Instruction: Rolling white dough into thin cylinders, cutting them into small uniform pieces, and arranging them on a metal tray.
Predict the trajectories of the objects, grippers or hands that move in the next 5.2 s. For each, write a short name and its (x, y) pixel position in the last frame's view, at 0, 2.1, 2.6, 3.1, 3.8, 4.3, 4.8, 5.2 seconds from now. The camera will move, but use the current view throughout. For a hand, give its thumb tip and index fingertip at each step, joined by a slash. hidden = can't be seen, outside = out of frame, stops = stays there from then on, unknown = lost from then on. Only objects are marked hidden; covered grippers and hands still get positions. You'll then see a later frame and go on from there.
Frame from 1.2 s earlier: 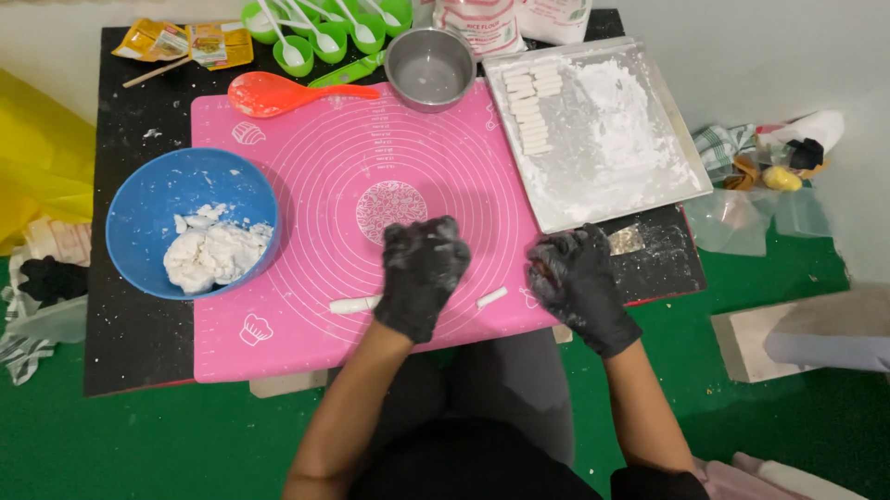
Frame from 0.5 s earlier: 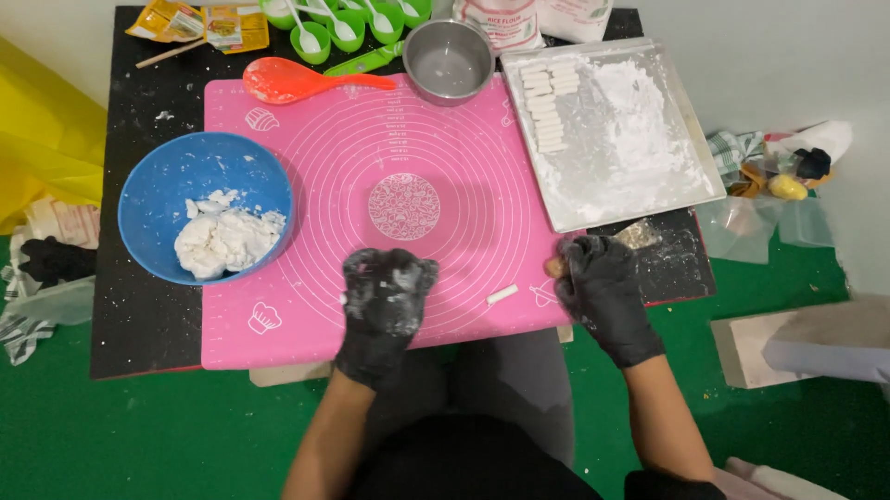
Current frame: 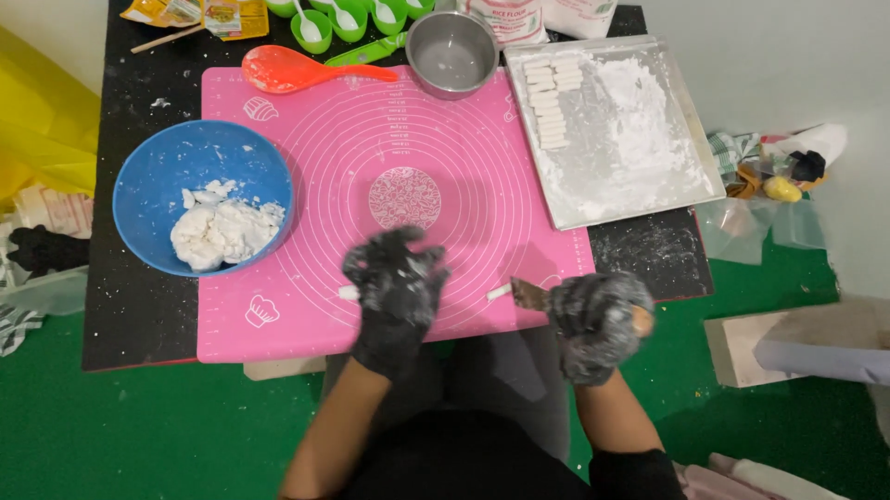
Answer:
wooden-handled metal scraper: (556, 301) (608, 253) stops
small white dough cylinder: (501, 292) hidden (490, 291) (534, 201) (587, 90) (576, 92) (566, 94) (566, 94)
left hand: (380, 262)/(389, 226) (388, 254)/(375, 215) (391, 259)/(367, 224) (392, 256)/(373, 225) (377, 245)/(362, 223) (385, 241)/(367, 214) (382, 239)/(359, 216) (375, 240)/(355, 218)
right hand: (579, 275)/(578, 273) (492, 340)/(481, 298) (488, 268)/(478, 229) (492, 308)/(488, 283) (590, 103)/(588, 84) (570, 102)/(564, 91) (574, 107)/(599, 90) (583, 91)/(599, 91)

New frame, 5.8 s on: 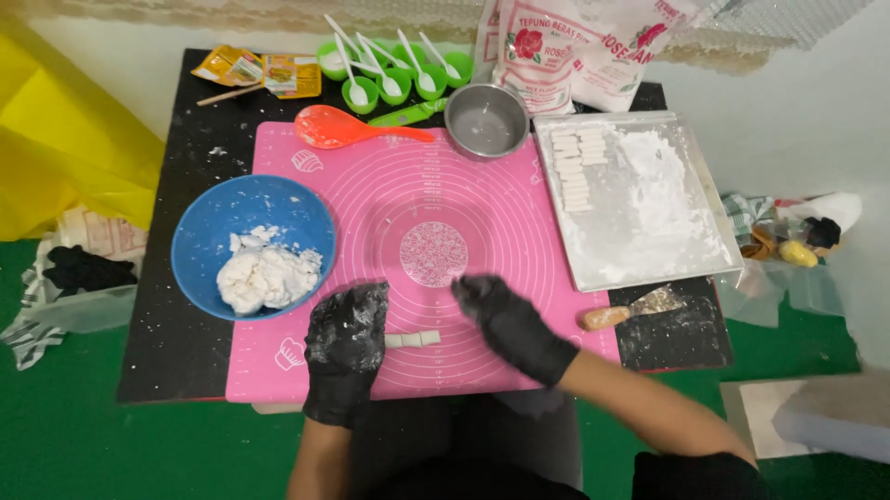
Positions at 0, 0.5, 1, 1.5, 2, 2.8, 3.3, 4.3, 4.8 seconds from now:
left hand: (410, 317)/(379, 286) (358, 310)/(347, 272) (365, 320)/(352, 282) (362, 317)/(352, 286) (364, 317)/(353, 288) (368, 323)/(340, 340) (375, 334)/(342, 342) (362, 335)/(334, 342) (359, 330)/(334, 329)
right hand: (461, 294)/(455, 284) (415, 207)/(403, 201) (459, 341)/(443, 316) (540, 345)/(538, 333) (440, 240)/(441, 233) (414, 346)/(413, 312) (440, 345)/(444, 327) (475, 305)/(493, 249) (475, 337)/(499, 267)

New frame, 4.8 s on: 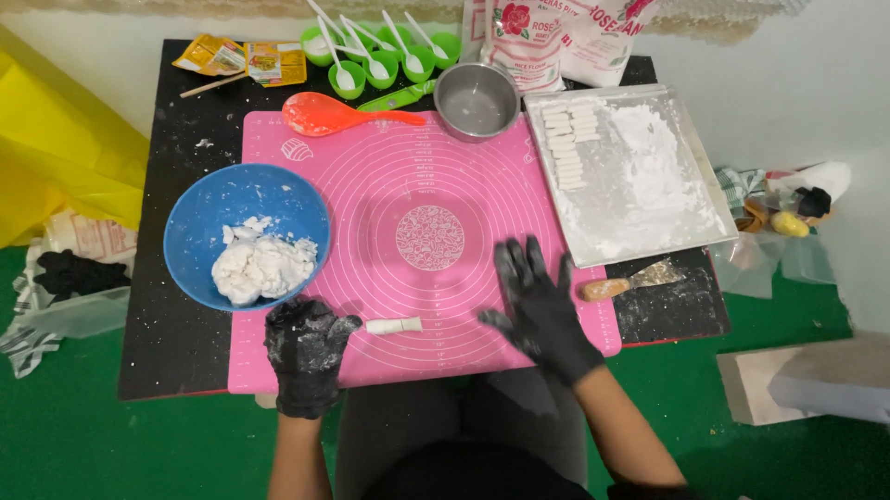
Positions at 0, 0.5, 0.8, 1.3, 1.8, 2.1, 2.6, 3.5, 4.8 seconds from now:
right hand: (477, 315)/(497, 245) (475, 349)/(499, 270) (465, 310)/(495, 234) (464, 305)/(496, 229) (463, 341)/(491, 256) (470, 334)/(490, 260) (461, 302)/(492, 223) (486, 366)/(496, 293) (476, 375)/(498, 286)

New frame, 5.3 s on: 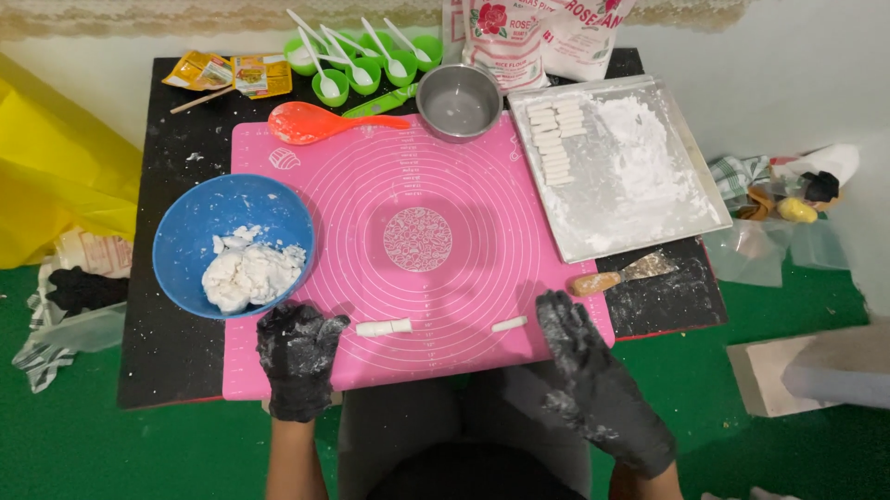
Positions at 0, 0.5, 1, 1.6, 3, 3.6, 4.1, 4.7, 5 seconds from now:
wooden-handled metal scraper: (622, 276) (622, 276) (622, 276) (622, 276) (534, 258) (540, 250) (492, 259) (590, 276) (624, 313)
left hand: (345, 312)/(326, 330) (350, 309)/(321, 329) (353, 311)/(322, 336) (352, 314)/(322, 319) (354, 316)/(325, 320) (353, 317)/(322, 318) (355, 316)/(326, 316) (351, 314)/(323, 325) (388, 302)/(368, 307)
right hand: (526, 396)/(536, 318) (456, 322)/(470, 244) (486, 419)/(503, 330) (553, 277)/(549, 256) (502, 240)/(520, 215) (519, 221)/(540, 207) (504, 225)/(526, 218) (579, 270)/(579, 266) (552, 313)/(557, 303)

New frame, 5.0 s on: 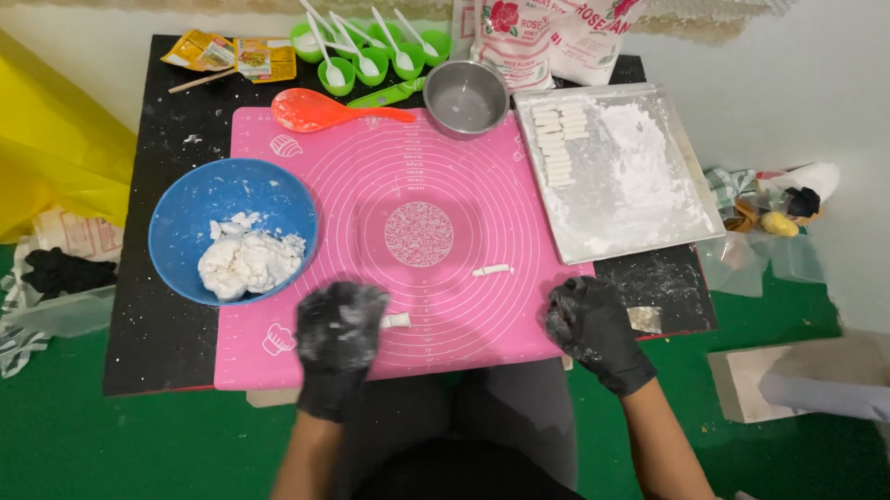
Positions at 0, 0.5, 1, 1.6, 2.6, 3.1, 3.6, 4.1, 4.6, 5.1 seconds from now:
small white dough cylinder: (492, 269) (497, 264) (495, 267) hidden hidden (508, 292) (560, 222) (611, 152) (597, 147) (585, 143)
left hand: (388, 297)/(367, 301) (483, 277)/(472, 254) (486, 306)/(470, 300) (485, 325)/(480, 305) (494, 324)/(483, 319) (495, 313)/(481, 324) (492, 313)/(483, 319) (491, 310)/(485, 318) (492, 299)/(477, 318) (490, 301)/(478, 317)
right hand: (550, 314)/(555, 304) (511, 270)/(515, 261) (491, 319)/(499, 304) (501, 306)/(488, 269) (478, 318)/(485, 250) (532, 303)/(514, 275) (525, 313)/(502, 299) (624, 160)/(620, 141) (586, 146)/(582, 129) (573, 130)/(587, 130)

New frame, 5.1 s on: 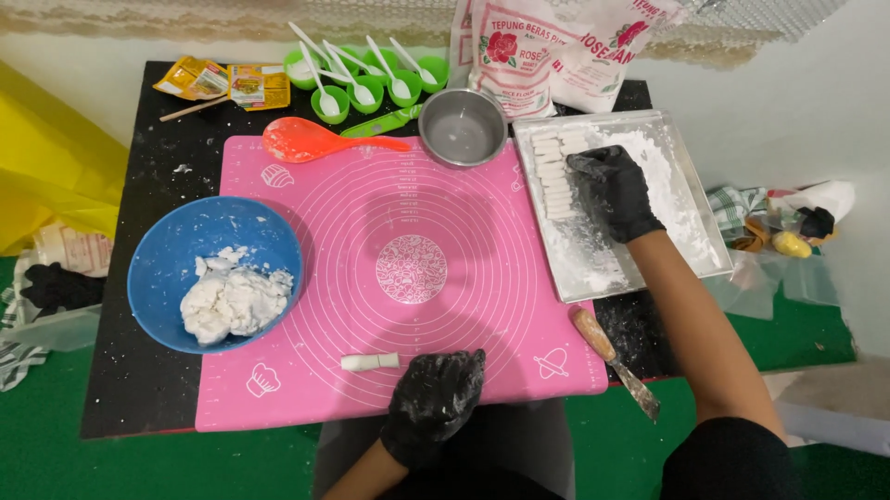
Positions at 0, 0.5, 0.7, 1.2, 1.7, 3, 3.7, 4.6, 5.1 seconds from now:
left hand: (478, 350)/(466, 366) (478, 350)/(467, 367) (476, 350)/(467, 366) (475, 353)/(463, 371) (486, 356)/(465, 348) (374, 366)/(369, 340) (374, 369)/(362, 339) (362, 399)/(303, 323) (359, 372)/(306, 319)
right hand: (572, 160)/(587, 160) (580, 171)/(581, 155) (609, 157)/(598, 148) (614, 173)/(594, 172) (602, 230)/(591, 224) (439, 353)/(427, 344) (314, 304)/(307, 296) (335, 258)/(310, 244) (263, 271)/(263, 259)

